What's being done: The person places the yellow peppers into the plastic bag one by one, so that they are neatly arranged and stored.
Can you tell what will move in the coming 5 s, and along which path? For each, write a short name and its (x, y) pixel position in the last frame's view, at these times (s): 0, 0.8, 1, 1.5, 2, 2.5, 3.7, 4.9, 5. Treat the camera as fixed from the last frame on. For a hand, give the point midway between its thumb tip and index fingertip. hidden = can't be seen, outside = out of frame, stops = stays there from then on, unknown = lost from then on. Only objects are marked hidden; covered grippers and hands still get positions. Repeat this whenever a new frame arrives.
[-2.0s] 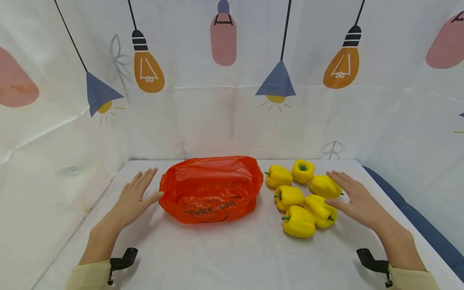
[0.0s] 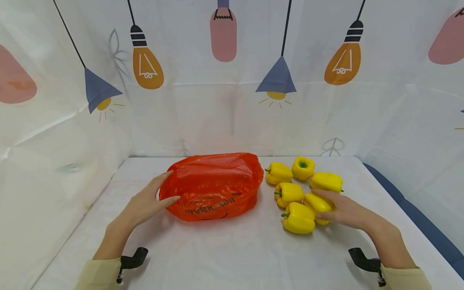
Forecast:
yellow bell pepper: (319, 208) (316, 205) (316, 199) (317, 192) (310, 183) (303, 178) (268, 167) (225, 179) (223, 180)
right hand: (315, 206) (316, 205) (320, 199) (321, 192) (315, 183) (306, 177) (269, 164) (221, 177) (219, 179)

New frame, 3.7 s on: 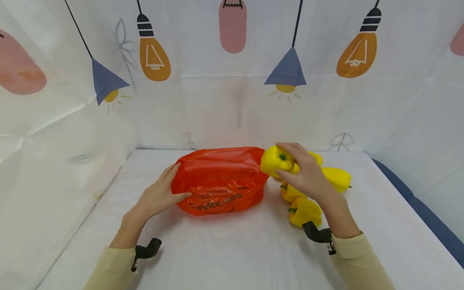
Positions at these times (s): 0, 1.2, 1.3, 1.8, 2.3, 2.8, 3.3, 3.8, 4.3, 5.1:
yellow bell pepper: (276, 162) (232, 173) (230, 174) (217, 174) (205, 176) (202, 173) stops
right hand: (277, 159) (228, 171) (226, 173) (211, 173) (199, 175) (196, 171) stops

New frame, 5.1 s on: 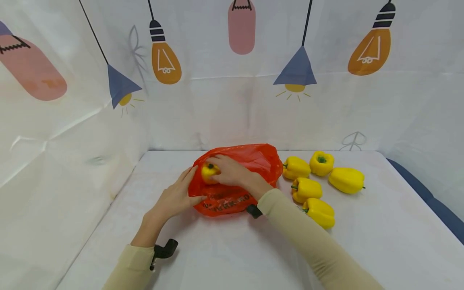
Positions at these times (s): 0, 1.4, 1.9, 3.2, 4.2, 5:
right hand: (205, 171) (233, 177) (265, 175) (305, 195) (310, 211) (310, 215)

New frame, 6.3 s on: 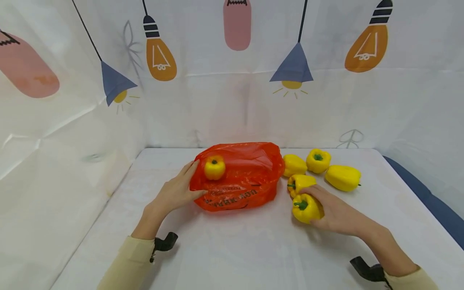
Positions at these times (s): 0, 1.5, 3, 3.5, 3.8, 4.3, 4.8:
yellow bell pepper: (307, 209) (293, 196) (275, 174) (260, 165) (253, 166) (248, 169) (240, 168)
right hand: (305, 211) (294, 196) (276, 175) (261, 166) (253, 167) (247, 169) (238, 167)

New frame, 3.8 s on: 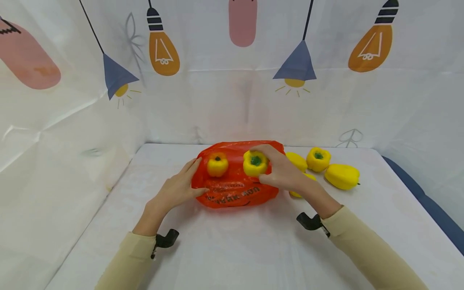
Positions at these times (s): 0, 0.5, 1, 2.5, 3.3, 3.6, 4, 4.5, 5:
yellow bell pepper: (255, 164) (251, 166) (242, 164) (233, 162) stops
right hand: (256, 164) (249, 166) (240, 164) (232, 160) (233, 160) (235, 161) (238, 162) (244, 163) (255, 164)

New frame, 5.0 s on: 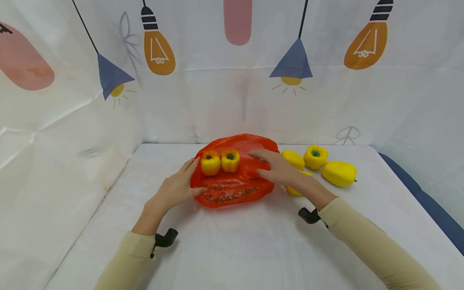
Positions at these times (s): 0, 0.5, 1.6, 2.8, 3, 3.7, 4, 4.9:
yellow bell pepper: (299, 183) (299, 183) (297, 184) (296, 185) (296, 185) (295, 184) (295, 183) (292, 174)
right hand: (253, 163) (269, 163) (294, 177) (290, 185) (291, 187) (292, 185) (293, 184) (293, 175)

